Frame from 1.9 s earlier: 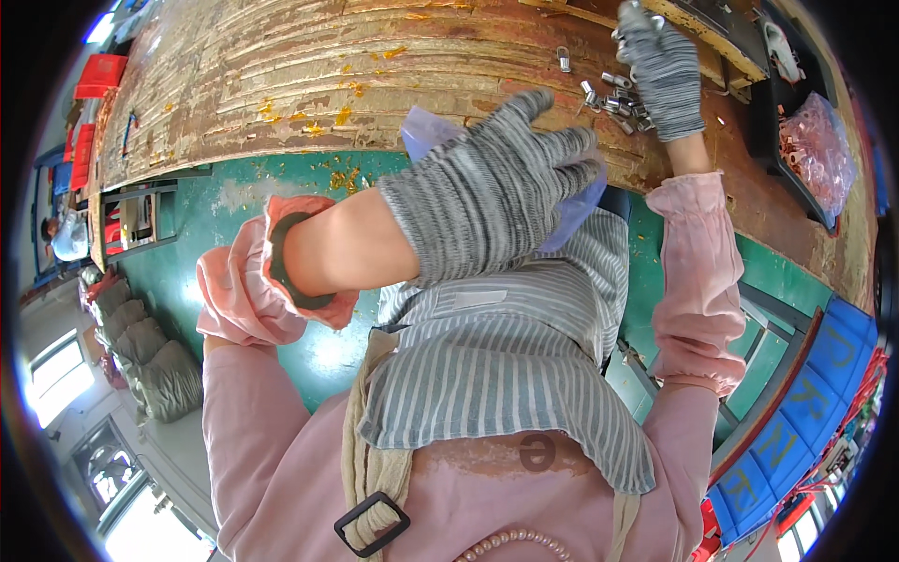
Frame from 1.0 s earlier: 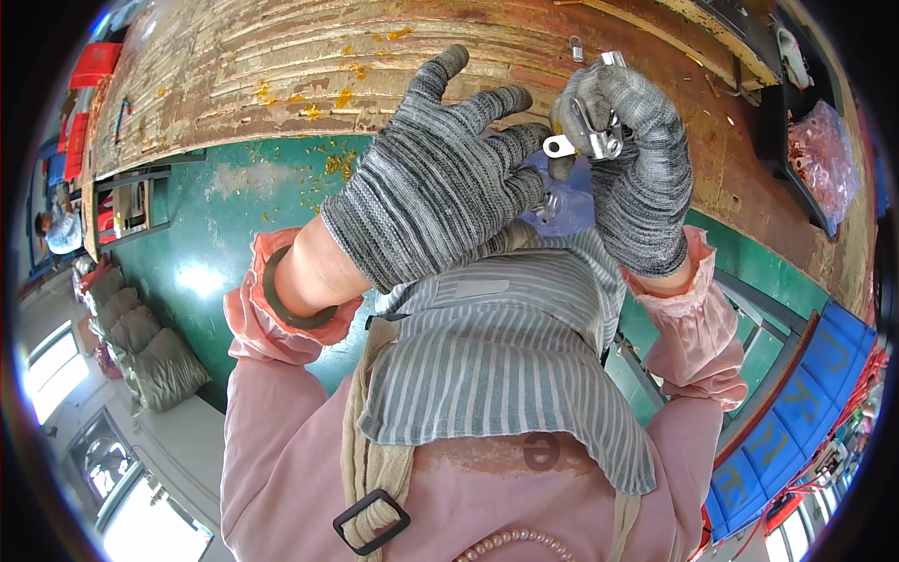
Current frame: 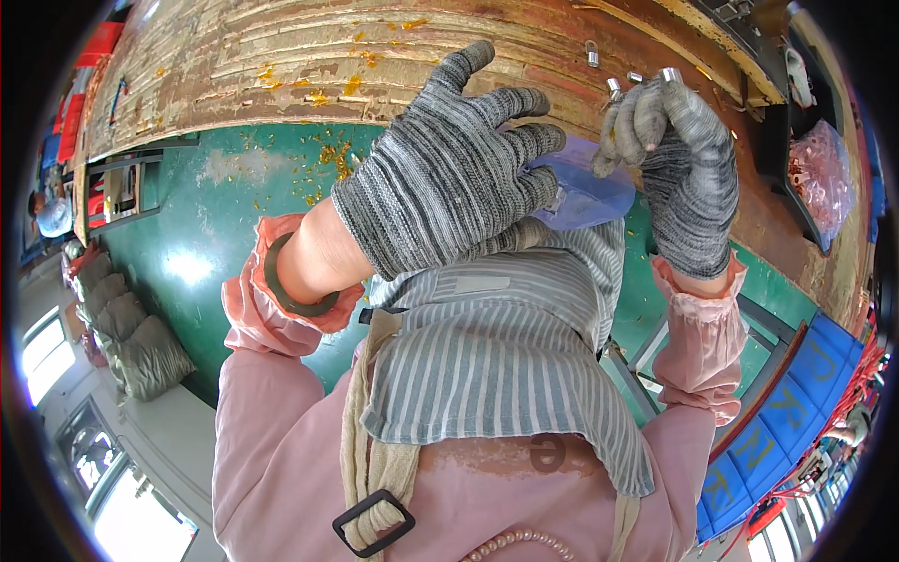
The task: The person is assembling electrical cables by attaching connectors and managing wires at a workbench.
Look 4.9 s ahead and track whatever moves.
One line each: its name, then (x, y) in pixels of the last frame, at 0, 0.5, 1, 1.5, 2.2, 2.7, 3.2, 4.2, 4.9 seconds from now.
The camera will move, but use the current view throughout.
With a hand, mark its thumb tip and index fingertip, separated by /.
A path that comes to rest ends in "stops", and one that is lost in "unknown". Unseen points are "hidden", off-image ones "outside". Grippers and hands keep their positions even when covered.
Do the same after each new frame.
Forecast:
small purple plastic bag: (579, 188) (581, 185) (579, 184) (578, 184) (565, 189) (556, 189) (560, 191) (570, 189) (571, 194)
handful of silver cable lugs: (638, 108) (638, 108) (638, 108) (638, 108) hidden hidden (689, 88) (627, 152) hidden
right hand: (680, 86)/(650, 144) (656, 25)/(626, 67) (633, 53)/(605, 52) (665, 125)/(692, 78) (604, 87)/(621, 79) (616, 63)/(629, 70) (703, 52)/(685, 42) (694, 76)/(618, 113) (625, 156)/(574, 105)

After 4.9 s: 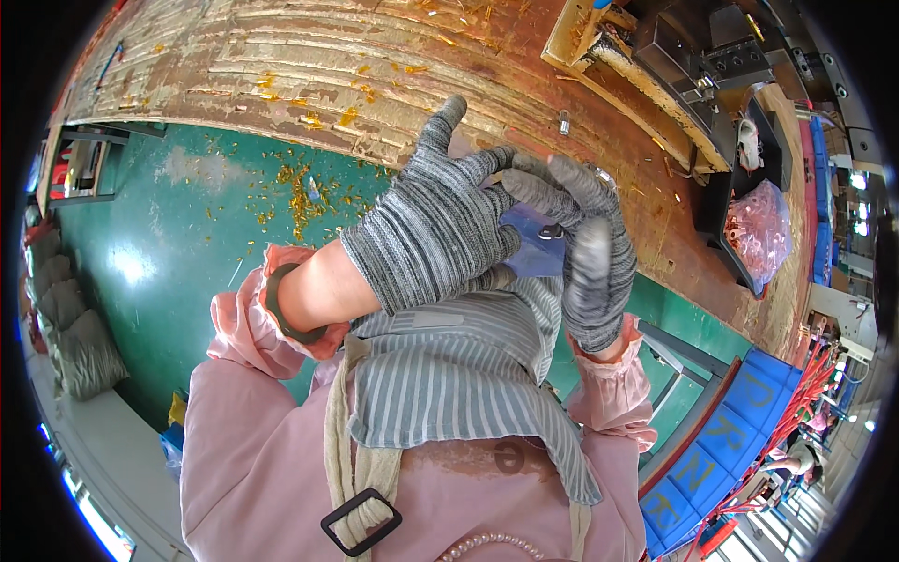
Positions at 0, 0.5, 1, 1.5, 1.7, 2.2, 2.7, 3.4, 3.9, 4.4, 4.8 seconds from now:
small purple plastic bag: (532, 244) (535, 239) (532, 237) (530, 235) (525, 234) (494, 238) (624, 350) (694, 357) (696, 413) (675, 439) (526, 490)
single silver cable lug: (565, 122) (565, 122) (565, 122) (564, 115) (566, 169) hidden hidden hidden hidden hidden hidden
single silver cable lug: (594, 169) (594, 169) (568, 199) hidden hidden hidden hidden hidden hidden hidden hidden
left hand: (507, 256)/(533, 217) (495, 263)/(500, 235) (494, 261)/(508, 234) (476, 268)/(490, 239) (468, 272)/(486, 238) (461, 232)/(451, 204) (603, 361)/(610, 348) (676, 368)/(668, 355) (674, 439)/(663, 428) (648, 475)/(638, 459) (480, 535)/(472, 520)
right hand: (587, 220)/(550, 174) (624, 175)/(636, 153) (582, 212)/(584, 191) (563, 135)/(569, 116) (566, 221)/(575, 190) (629, 288)/(632, 281) (604, 384)/(640, 316) (701, 382)/(707, 360) (706, 412)/(700, 398) (684, 429)/(678, 419) (518, 509)/(522, 486)

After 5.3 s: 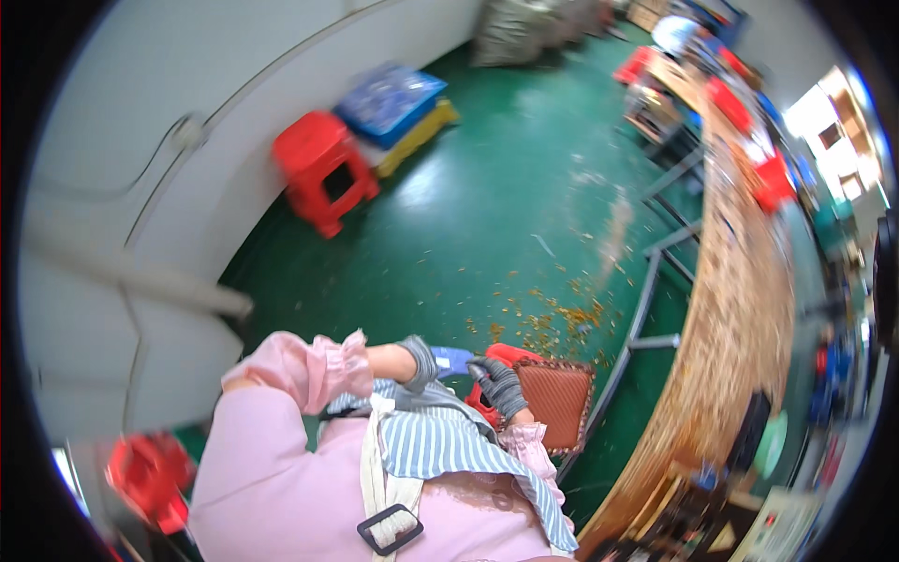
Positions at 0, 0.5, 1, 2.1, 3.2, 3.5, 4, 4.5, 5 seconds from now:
small purple plastic bag: (452, 361) (340, 331) (343, 273) (397, 104) hidden hidden hidden hidden hidden
left hand: (423, 390)/(421, 378) (328, 364)/(325, 367) (328, 295)/(325, 298) (397, 110)/(393, 109) (417, 113)/(419, 112) (444, 152)/(447, 157) (480, 234)/(484, 236) (551, 400)/(549, 394) (761, 509)/(758, 493)
right hand: (473, 370)/(472, 364) (454, 330)/(451, 336) (495, 269)/(495, 277) (471, 161)/(466, 164) (416, 189)/(412, 195) (377, 252)/(374, 258) (349, 272)/(347, 270) (357, 362)/(359, 359) (372, 470)/(370, 464)

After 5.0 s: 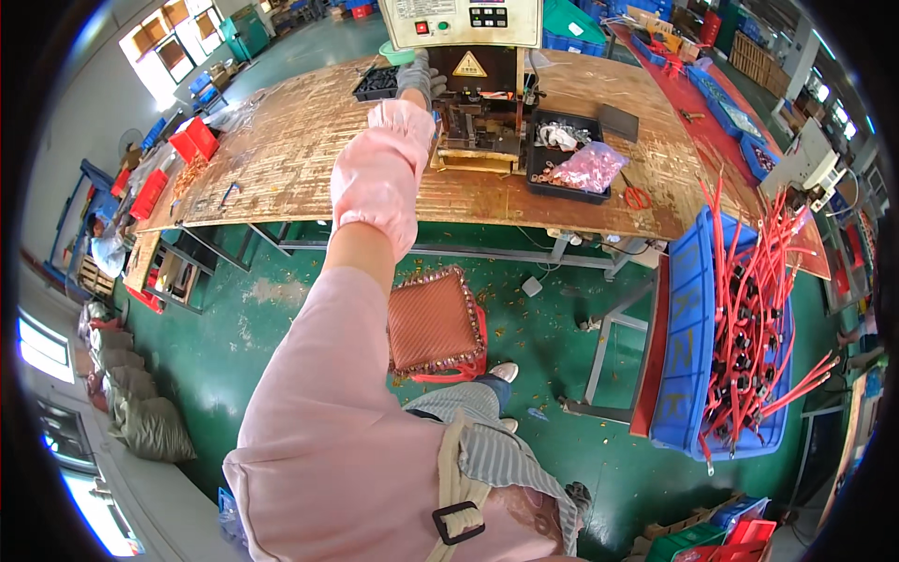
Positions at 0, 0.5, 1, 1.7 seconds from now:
left hand: (424, 49)/(417, 61) (412, 35)/(416, 46) (513, 149)/(507, 148) (691, 300)/(701, 290)
right hand: (564, 450)/(560, 452) (586, 410)/(582, 415) (625, 425)/(606, 414) (638, 453)/(621, 444)

